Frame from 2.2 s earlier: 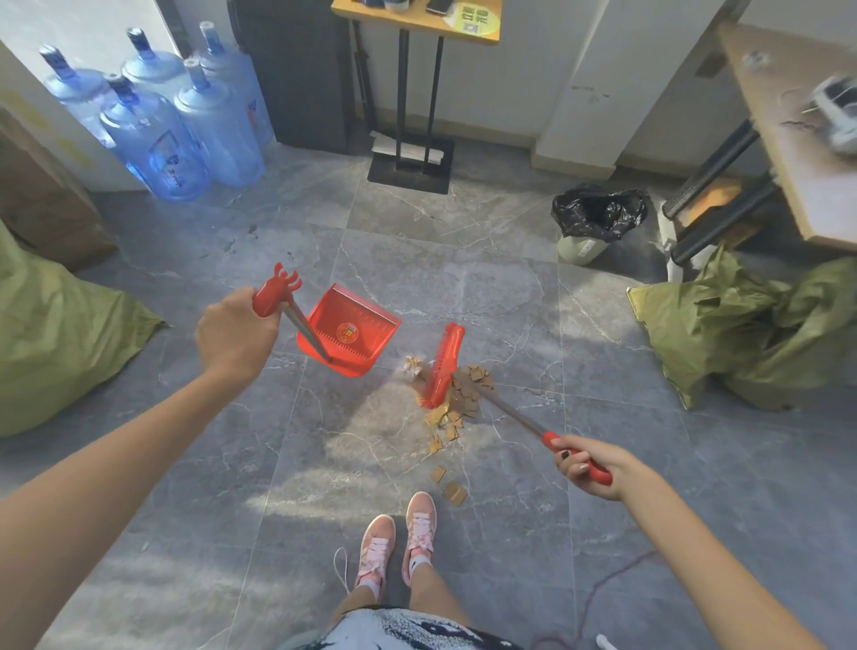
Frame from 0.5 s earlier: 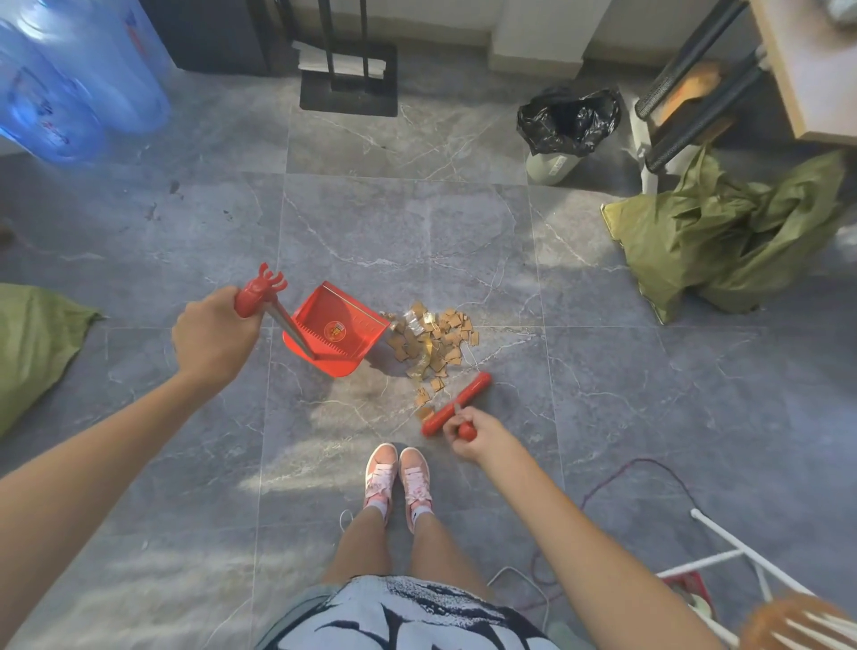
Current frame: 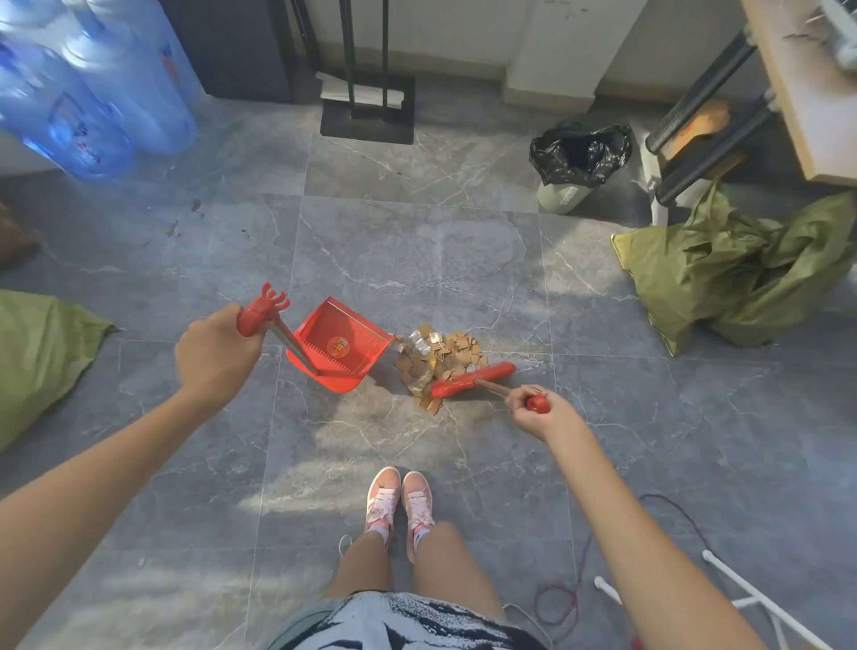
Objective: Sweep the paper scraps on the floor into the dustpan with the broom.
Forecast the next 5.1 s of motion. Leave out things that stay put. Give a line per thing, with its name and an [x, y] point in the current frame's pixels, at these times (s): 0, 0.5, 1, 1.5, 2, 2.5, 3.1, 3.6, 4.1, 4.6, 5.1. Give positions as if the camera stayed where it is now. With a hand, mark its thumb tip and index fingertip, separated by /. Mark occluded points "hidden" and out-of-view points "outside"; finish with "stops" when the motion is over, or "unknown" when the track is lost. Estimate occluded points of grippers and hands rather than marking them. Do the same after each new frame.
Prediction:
red broom with metal handle: [491, 387] [553, 358] [532, 328] [509, 329] [503, 326] [504, 323] [468, 321] [400, 319] [432, 330] [485, 319] [525, 340]
red long-handled dustpan: [333, 346] [336, 336] [372, 315] [362, 304] [348, 298] [366, 290] [370, 289] [362, 293] [352, 297] [335, 309] [312, 320]
pile of brown paper scraps: [439, 362] [435, 354] [435, 354] [435, 354] [435, 354] [435, 354] [427, 347] [386, 341] [383, 333] [370, 335] [370, 335]
left hand: [267, 318]/[246, 338] [285, 313]/[264, 321] [308, 298]/[292, 297] [309, 268]/[285, 268] [315, 281]/[289, 276] [343, 278]/[317, 274] [363, 283]/[338, 279] [364, 275]/[347, 275] [340, 309]/[318, 303] [281, 301]/[252, 297] [224, 331]/[198, 321]
right hand: [519, 397]/[520, 386] [602, 383]/[615, 376] [555, 361]/[554, 354] [530, 380]/[526, 376] [514, 371]/[514, 373] [519, 363]/[516, 361] [475, 349]/[476, 353] [407, 354]/[406, 351] [464, 368]/[472, 369] [547, 343]/[546, 357] [555, 370]/[571, 376]

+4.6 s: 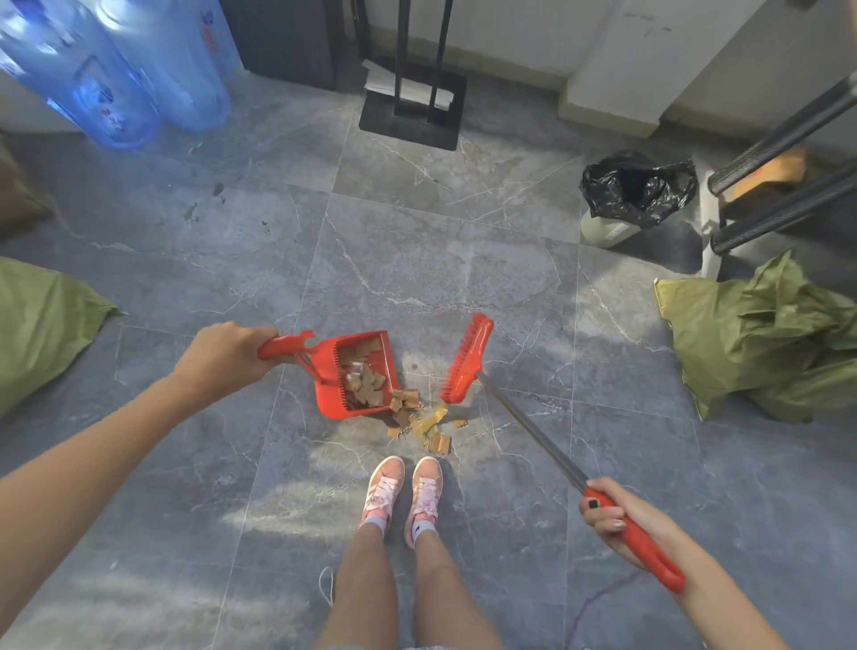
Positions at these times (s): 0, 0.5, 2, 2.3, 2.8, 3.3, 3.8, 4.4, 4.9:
red broom with metal handle: [526, 425] [570, 458] [375, 466] [377, 492] [483, 543] [525, 523] [451, 505] [303, 513] [335, 539]
red long-handled dustpan: [348, 374] [319, 393] [321, 437] [313, 444] [306, 462] [290, 486] [287, 473] [265, 474] [256, 495]
pile of brown paper scraps: [392, 401] [392, 401] [341, 437] [325, 440] [321, 459] [307, 481] [303, 471] [276, 477] [274, 495]
left hand: [286, 360]/[253, 354] [213, 401]/[181, 393] [285, 453]/[259, 450] [279, 462]/[255, 459] [227, 483]/[192, 481] [192, 498]/[160, 496] [192, 490]/[165, 489] [226, 451]/[193, 456] [233, 428]/[204, 431]
right hand: [607, 494]/[594, 483] [607, 515]/[621, 511] [373, 512]/[372, 515] [399, 542]/[399, 551] outside/[566, 617] [564, 579]/[568, 584] [460, 555]/[459, 565] [311, 558]/[310, 564] [392, 598]/[390, 606]

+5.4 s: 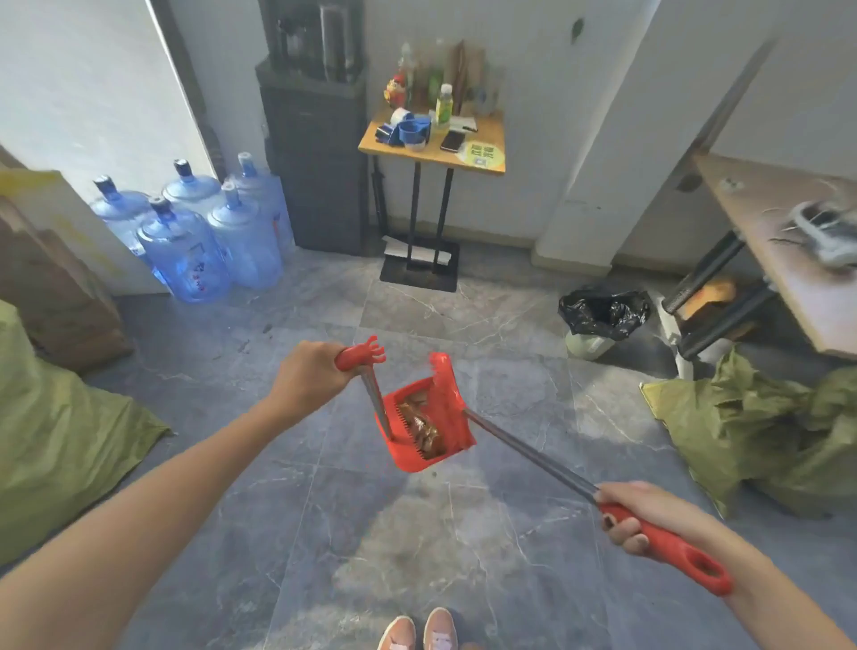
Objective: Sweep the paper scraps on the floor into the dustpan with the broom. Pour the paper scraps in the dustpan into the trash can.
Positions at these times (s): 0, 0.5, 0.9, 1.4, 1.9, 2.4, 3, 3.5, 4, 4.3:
red broom with metal handle: [526, 452] [673, 382] [736, 357] [762, 311] [765, 242] [785, 227] [746, 243] [714, 253] [725, 247] [734, 240]
red long-handled dustpan: [414, 422] [539, 336] [637, 312] [683, 270] [687, 210] [700, 182] [698, 193] stops
pile of brown paper scraps: [419, 425] [536, 342] [632, 320] [675, 279] [681, 223] [688, 194] [687, 203] [680, 209] [686, 210] [686, 213]
left hand: [367, 369]/[349, 373] [496, 267]/[480, 275] [594, 238]/[583, 242] [653, 197]/[640, 202] [667, 141]/[652, 147] [696, 141]/[676, 141] [675, 206]/[673, 203] [704, 239]/[677, 245] [694, 243]/[675, 232] [688, 247]/[670, 240]
right hand: [593, 502]/[604, 504] [720, 442]/[728, 440] [777, 403]/[783, 395] [792, 354]/[798, 347] [791, 274]/[796, 268] [805, 252]/[811, 248] [754, 273]/[747, 272] [717, 284]/[716, 281] [724, 273]/[725, 267] [730, 267]/[733, 261]

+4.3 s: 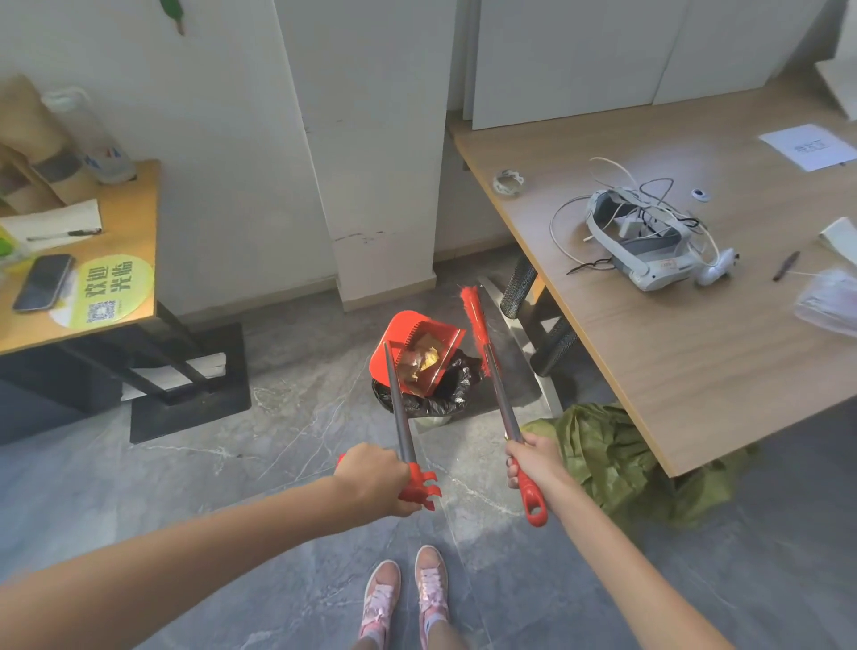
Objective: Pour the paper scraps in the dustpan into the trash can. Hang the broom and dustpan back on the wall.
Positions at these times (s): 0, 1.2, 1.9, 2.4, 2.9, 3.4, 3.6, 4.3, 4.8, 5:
red broom with metal handle: [502, 395] [517, 392] [525, 387] [518, 382] [482, 379] [360, 373] [328, 368] [300, 288] [298, 323] [297, 327]
red long-handled dustpan: [412, 357] [431, 318] [423, 312] [407, 321] [339, 346] [203, 394] [189, 383] [235, 288] [254, 312] [253, 316]
pile of brown paper scraps: [420, 362] [426, 383] stops
left hand: [418, 499]/[386, 487] [429, 455]/[401, 437] [432, 443]/[403, 435] [436, 422]/[398, 411] [340, 300]/[295, 336] [170, 311]/[156, 356] [151, 313]/[137, 354] [223, 253]/[197, 281] [246, 323]/[217, 336] [245, 323]/[232, 326]
right hand: [508, 454]/[508, 449] [520, 444]/[519, 439] [533, 441]/[531, 435] [525, 442]/[518, 433] [501, 444]/[495, 436] [390, 427]/[384, 424] [361, 416]/[355, 412] [322, 314]/[322, 302] [311, 341]/[309, 335] [307, 343]/[298, 341]

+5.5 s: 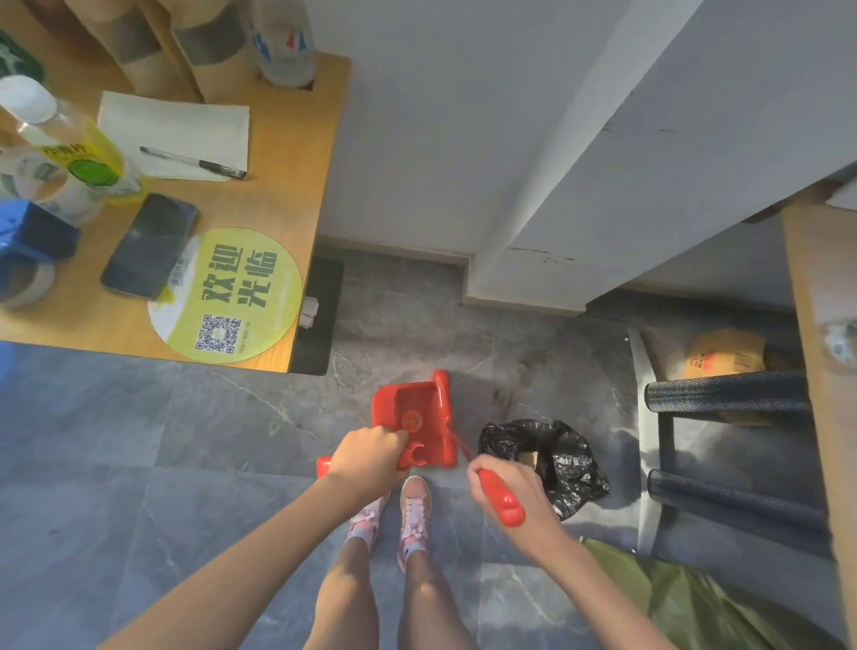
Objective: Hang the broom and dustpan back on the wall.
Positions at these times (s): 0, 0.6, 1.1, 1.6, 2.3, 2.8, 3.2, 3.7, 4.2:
red broom with metal handle: [462, 448] [418, 444] [408, 430] [416, 425] [494, 139] [507, 30] [495, 27] [481, 38] [473, 56]
red long-handled dustpan: [407, 425] [387, 417] [384, 412] [402, 427] [404, 296] [453, 186] [463, 156] [456, 144] [457, 148]
left hand: [403, 458]/[396, 446] [410, 466]/[412, 445] [402, 447]/[413, 423] [400, 451]/[415, 404] [494, 130]/[464, 110] [485, 83]/[466, 76] [478, 67]/[461, 64] [468, 70]/[454, 60] [461, 61]/[452, 52]
right hand: [472, 483]/[475, 484] [430, 484]/[441, 470] [414, 474]/[425, 465] [435, 422]/[446, 428] outside outside outside outside outside

